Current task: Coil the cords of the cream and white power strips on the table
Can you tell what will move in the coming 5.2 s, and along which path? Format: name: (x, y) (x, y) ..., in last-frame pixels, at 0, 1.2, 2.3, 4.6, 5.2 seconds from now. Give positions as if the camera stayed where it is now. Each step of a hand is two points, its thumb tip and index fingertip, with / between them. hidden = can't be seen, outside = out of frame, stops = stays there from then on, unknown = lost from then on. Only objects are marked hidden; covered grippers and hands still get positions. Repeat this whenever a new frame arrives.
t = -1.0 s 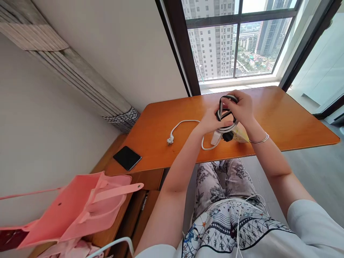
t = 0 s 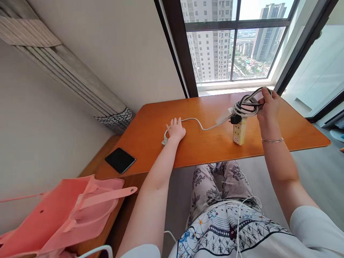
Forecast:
cream power strip with black cord: (239, 130) (234, 140) (232, 147) (204, 129) (164, 122)
white power strip with white cord: (224, 118) (211, 133) (212, 136) (197, 120) (151, 121)
left hand: (184, 128)/(181, 120) (227, 110)/(226, 106) (229, 108)/(229, 102) (208, 135)/(198, 115) (167, 129)/(156, 119)
right hand: (262, 86)/(263, 94) (223, 99)/(228, 99) (225, 97)/(224, 106) (230, 110)/(228, 113) (227, 118)/(226, 117)

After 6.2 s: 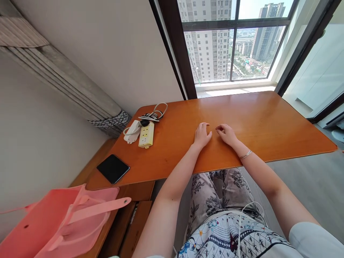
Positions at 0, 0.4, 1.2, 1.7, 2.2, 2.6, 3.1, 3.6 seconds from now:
left hand: (210, 132)/(209, 126) (212, 134)/(214, 132) stops
right hand: (217, 130)/(216, 130) (213, 138)/(212, 135) stops

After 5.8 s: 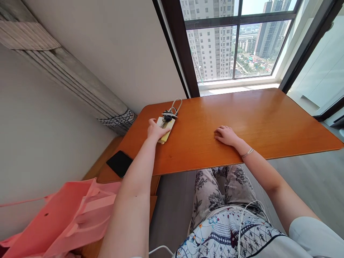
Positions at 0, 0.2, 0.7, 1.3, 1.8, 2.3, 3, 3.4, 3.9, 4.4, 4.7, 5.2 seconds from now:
cream power strip with black cord: (167, 130) (181, 134) (186, 134) (183, 136) (205, 127) (203, 133) (193, 132) (190, 131) (189, 131) (196, 127) stops
white power strip with white cord: (160, 123) (178, 126) (186, 121) (184, 125) (205, 129) (213, 134) (209, 134) (207, 133) (207, 134) (197, 141) (209, 136) (208, 135)
left hand: (171, 128)/(158, 120) (179, 127)/(176, 120) (190, 121)/(186, 115) (188, 127)/(181, 120) (201, 136)/(202, 124) (211, 144)/(212, 132) (216, 119)/(217, 116) (210, 116)/(212, 113) (210, 116)/(211, 115) (220, 122)/(221, 119) stops
right hand: (215, 137)/(214, 133) (216, 134)/(214, 128) (217, 132)/(215, 125) (216, 133)/(215, 126) (224, 120)/(226, 114) (227, 116)/(228, 111) (224, 124)/(226, 115) (232, 127)/(229, 119) (241, 132)/(222, 131) (227, 117)/(230, 110) stops

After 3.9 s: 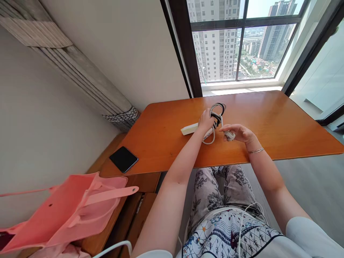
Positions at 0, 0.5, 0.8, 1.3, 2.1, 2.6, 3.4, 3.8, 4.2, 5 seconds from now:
cream power strip with black cord: (191, 129) (197, 126) (199, 126) (198, 124) (197, 123) (194, 128) (206, 138) (206, 138) (207, 136) (196, 129)
white power strip with white cord: (208, 133) (197, 140) (210, 136) (208, 135) (205, 137) (205, 145) (213, 150) (215, 150) (217, 146) (209, 121)
left hand: (212, 116)/(213, 115) (222, 122)/(223, 119) (222, 123)/(223, 118) (222, 124)/(222, 119) (219, 120)/(225, 111) (222, 119)/(224, 116) (225, 120)/(222, 120) (225, 119)/(218, 119) (221, 108)/(216, 114) (190, 102)/(187, 99)
right hand: (242, 132)/(223, 130) (229, 117)/(233, 110) (230, 115)/(231, 113) (230, 116)/(231, 112) (227, 115)/(225, 112) (222, 124)/(223, 115) (222, 119)/(225, 115) (223, 119)/(225, 118) (230, 113)/(229, 113) (231, 118)/(232, 112)

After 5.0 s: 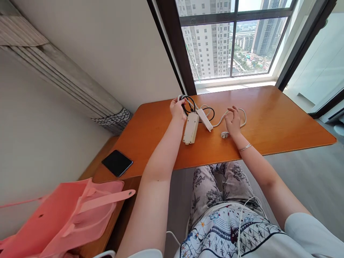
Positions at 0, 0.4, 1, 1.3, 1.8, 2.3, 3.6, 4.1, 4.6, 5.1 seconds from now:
cream power strip with black cord: (191, 128) (202, 127) (198, 129) (199, 130) (198, 130) (222, 101) (256, 104) (245, 106) (252, 107) (240, 121)
white power strip with white cord: (204, 120) (207, 114) (199, 115) (199, 115) (198, 109) (162, 103) (188, 119) stops
left hand: (183, 101)/(180, 98) (179, 100)/(179, 103) (172, 119)/(166, 112) (189, 118)/(191, 104) (193, 115)/(194, 105) (168, 110)/(160, 101) (162, 110)/(163, 109) (182, 107)/(185, 108) (187, 107)/(187, 103) (210, 118)/(210, 113)
right hand: (226, 115)/(227, 110) (214, 123)/(215, 116) (204, 142)/(204, 129) (203, 142)/(203, 129) (197, 143)/(200, 123) (231, 104)/(223, 105) (260, 111)/(255, 111) (252, 115)/(247, 112) (259, 120)/(252, 113) (252, 124)/(239, 123)

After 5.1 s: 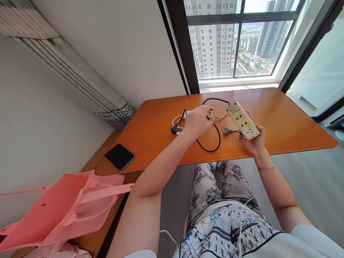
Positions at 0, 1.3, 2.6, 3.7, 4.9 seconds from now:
cream power strip with black cord: (242, 120) (235, 119) (202, 122) stops
left hand: (213, 116)/(213, 111) (211, 96)/(213, 105) (174, 126)/(167, 121) (227, 145)/(236, 142) (213, 124)/(210, 125)
right hand: (254, 124)/(242, 122) (212, 149)/(208, 139) (262, 119)/(265, 122) (226, 124)/(225, 125) (216, 136)/(210, 137)

